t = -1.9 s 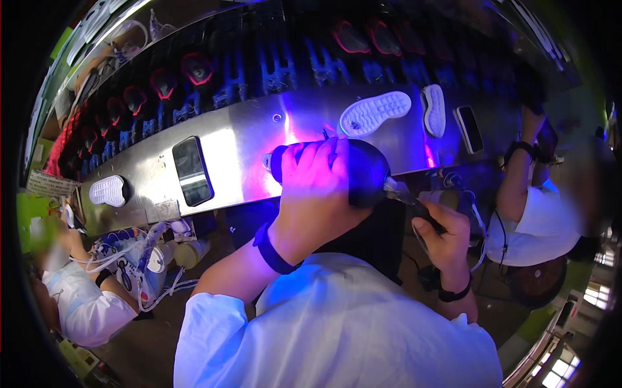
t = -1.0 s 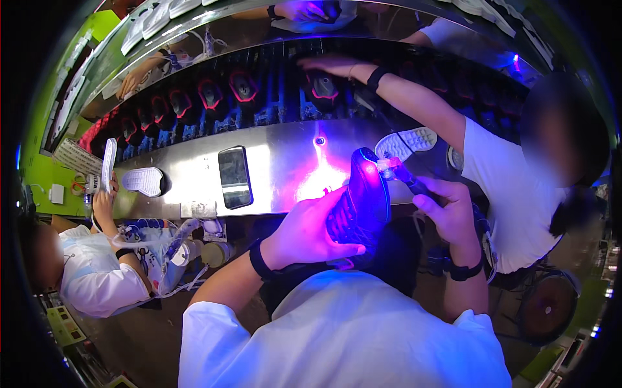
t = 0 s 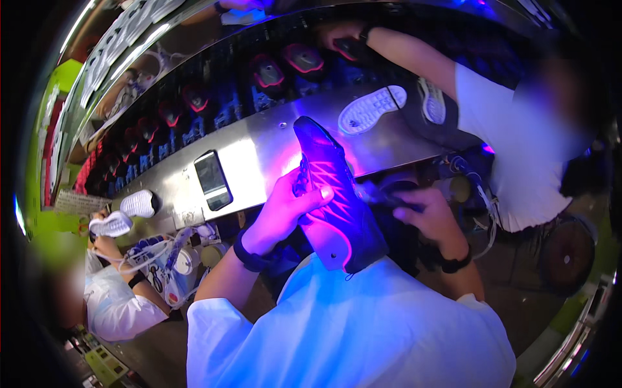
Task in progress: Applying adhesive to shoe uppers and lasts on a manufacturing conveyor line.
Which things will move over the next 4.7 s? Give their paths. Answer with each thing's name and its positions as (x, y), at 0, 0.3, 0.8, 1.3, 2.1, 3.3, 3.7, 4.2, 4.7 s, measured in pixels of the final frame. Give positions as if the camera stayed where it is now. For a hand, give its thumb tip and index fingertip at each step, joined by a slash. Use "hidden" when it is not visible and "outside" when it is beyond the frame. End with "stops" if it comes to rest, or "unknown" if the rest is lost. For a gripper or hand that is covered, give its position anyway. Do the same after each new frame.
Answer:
glue brush with hose: (387, 199) (394, 212) (403, 205) (407, 158) (395, 169) (423, 138) (433, 141) (444, 146) (399, 141)
black shoe upper with red trim: (335, 197) (318, 202) (302, 206) (336, 185) (317, 213) (208, 89) stops
black shoe upper with red trim: (303, 58) (303, 58) (303, 58) (303, 58) (303, 58) (303, 58) (303, 58) (286, 72) (313, 141)
black shoe upper with red trim: (267, 71) (267, 71) (267, 71) (267, 71) (267, 71) (235, 67) (237, 70) (237, 75) (237, 75)
left hand: (332, 191)/(333, 172) (312, 195)/(312, 172) (281, 181)/(299, 180) (295, 174)/(323, 174) (291, 180)/(325, 178) (259, 64)/(244, 52) (250, 63)/(236, 53) (285, 45)/(279, 45) (339, 160)/(307, 113)
right hand: (396, 211)/(393, 196) (404, 227)/(400, 212) (412, 222)/(406, 199) (423, 172)/(413, 145) (389, 186)/(385, 165) (424, 162)/(426, 144) (431, 167)/(436, 148) (442, 177)/(447, 159) (403, 160)/(402, 150)

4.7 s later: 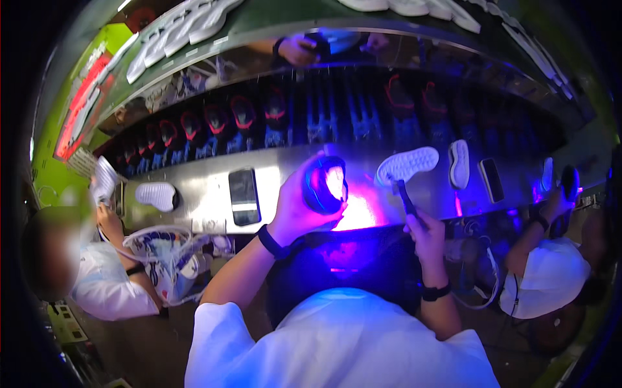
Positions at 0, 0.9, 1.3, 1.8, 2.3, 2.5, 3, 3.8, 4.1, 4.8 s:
glue brush with hose: (406, 200) (375, 240) (381, 245) (402, 265) (431, 264) (441, 249) (436, 203) (424, 208) (420, 224) (433, 247)
black shoe upper with red trim: (326, 184) (330, 246) (333, 244) (356, 243) (393, 226) (394, 212) (381, 176) (385, 219) (401, 233) (385, 219)
left hand: (346, 208)/(325, 159) (333, 277)/(339, 251) (341, 274)/(345, 248) (367, 269)/(370, 229) (401, 239)/(395, 198) (405, 227)/(396, 184) (381, 208)/(375, 150) (386, 263)/(384, 202) (398, 244)/(392, 215) (383, 214)/(375, 196)
right hand: (407, 218)/(408, 209) (379, 252)/(379, 241) (386, 258)/(384, 248) (405, 278)/(401, 266) (426, 280)/(431, 265) (439, 263)/(445, 247) (428, 218)/(432, 204) (433, 227)/(432, 213) (425, 239)/(424, 226) (439, 262)/(437, 249)

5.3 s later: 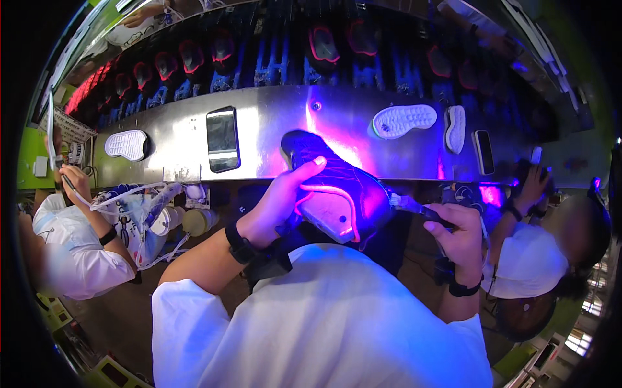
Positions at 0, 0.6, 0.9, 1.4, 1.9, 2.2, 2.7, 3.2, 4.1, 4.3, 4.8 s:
glue brush with hose: (420, 210) (429, 197) (412, 204) (435, 166) (436, 168) (439, 170) (440, 192) (419, 167) (380, 188) (381, 176) (393, 212)
black shoe upper with red trim: (337, 189) (366, 191) (352, 208) (251, 51) (245, 47) stops
black shoe upper with red trim: (362, 38) (362, 38) (362, 38) (362, 38) (362, 38) (362, 38) (343, 45) (353, 114) (342, 193) (343, 192) (353, 191)
black shoe upper with red trim: (324, 45) (324, 45) (324, 45) (324, 45) (314, 49) (303, 43) (288, 42) stops
left hand: (321, 163)/(332, 170) (339, 180)/(378, 202) (335, 176)/(367, 191) (265, 36)/(251, 36) (324, 29)/(314, 26) (314, 28)/(304, 19) (344, 28)/(337, 23) (350, 129)/(330, 86) (339, 224)/(348, 204) (340, 223)/(349, 204) (361, 226)/(367, 191)
right hand: (424, 228)/(426, 206) (436, 210)/(437, 190) (404, 214)/(407, 195) (430, 191)/(436, 172) (432, 189)/(438, 176) (434, 191)/(441, 177) (435, 209)/(441, 196) (418, 182)/(420, 168) (384, 201)/(384, 186) (387, 188)/(386, 177) (397, 223)/(393, 211)

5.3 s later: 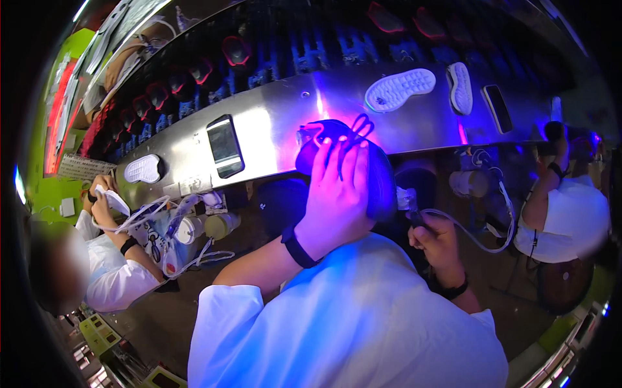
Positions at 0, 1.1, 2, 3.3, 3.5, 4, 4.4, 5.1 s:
glue brush with hose: (414, 215) (416, 130) (410, 164) (450, 143) (458, 121) (457, 125) (459, 174) (473, 126)
black shoe upper with red trim: (352, 175) (346, 94) (378, 156) (356, 147) (369, 131) (379, 139) (374, 167) (228, 19)
left hand: (374, 204)/(366, 145) (335, 146)/(332, 80) (371, 180)/(369, 150) (331, 138)/(361, 145) (336, 132)/(356, 131) (341, 147)/(387, 165) (343, 154)/(388, 169) (274, 33)/(264, 34)
right hand: (415, 229)/(405, 215) (413, 140)/(409, 128) (421, 180)/(417, 164) (467, 162)/(460, 131) (473, 137)/(464, 106) (468, 141)/(461, 113) (440, 177)/(441, 156) (474, 154)/(476, 134)

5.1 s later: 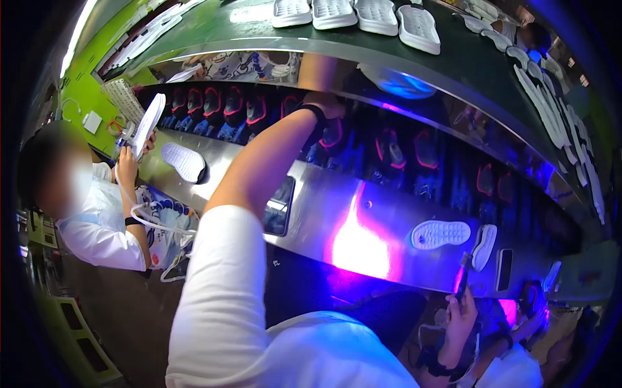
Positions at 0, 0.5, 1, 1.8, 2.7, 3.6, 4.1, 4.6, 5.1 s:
glue brush with hose: (462, 277) (452, 269) (456, 275) (446, 276) (400, 278) (402, 313) (417, 328) (453, 321) (469, 285)
black shoe upper with red trim: (427, 148) (427, 148) (427, 148) (387, 203) (362, 287) (373, 288) (398, 293) (425, 282) (435, 256)
black shoe upper with red trim: (391, 148) (393, 153) (363, 132) (356, 131) stops
left hand: (346, 117)/(337, 110) (397, 130)/(390, 118) (380, 116)/(376, 104) (393, 188)/(391, 175) (352, 313)/(364, 300) (371, 318)/(387, 293) (395, 317)/(419, 283) (432, 300)/(445, 262) (434, 280)/(445, 231)
right hand: (451, 301)/(461, 284) (444, 286)/(452, 272) (446, 297)/(455, 283) (437, 292)/(442, 283) (399, 290)/(400, 281) (402, 325)/(402, 315) (413, 340)/(411, 328) (447, 333)/(456, 323) (464, 295)/(473, 283)

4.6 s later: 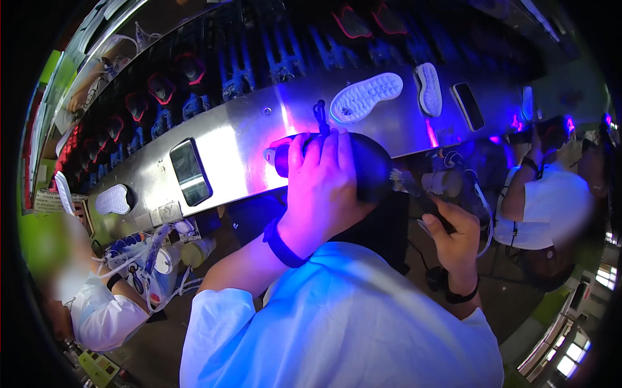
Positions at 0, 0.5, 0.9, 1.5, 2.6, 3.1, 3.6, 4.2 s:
glue brush with hose: (424, 199) (414, 142) (387, 135) (381, 151) (411, 205) (419, 158) (409, 148) (375, 140)
black shoe upper with red trim: (350, 167) (346, 129) (320, 149) (333, 187) (322, 176) (338, 175) (340, 169) (319, 153)
left hand: (372, 186)/(348, 128) (356, 158)/(329, 92) (310, 195)/(291, 122) (346, 214)/(332, 159) (317, 160)/(309, 141) (303, 146)/(329, 152) (314, 169)/(358, 182) (312, 143)/(317, 113)
right hand: (425, 218)/(430, 199) (416, 158)/(418, 136) (390, 153)/(388, 138) (394, 172)/(391, 157) (422, 219)/(418, 205) (438, 174)/(432, 151) (423, 162)/(416, 138) (381, 158)/(382, 143)

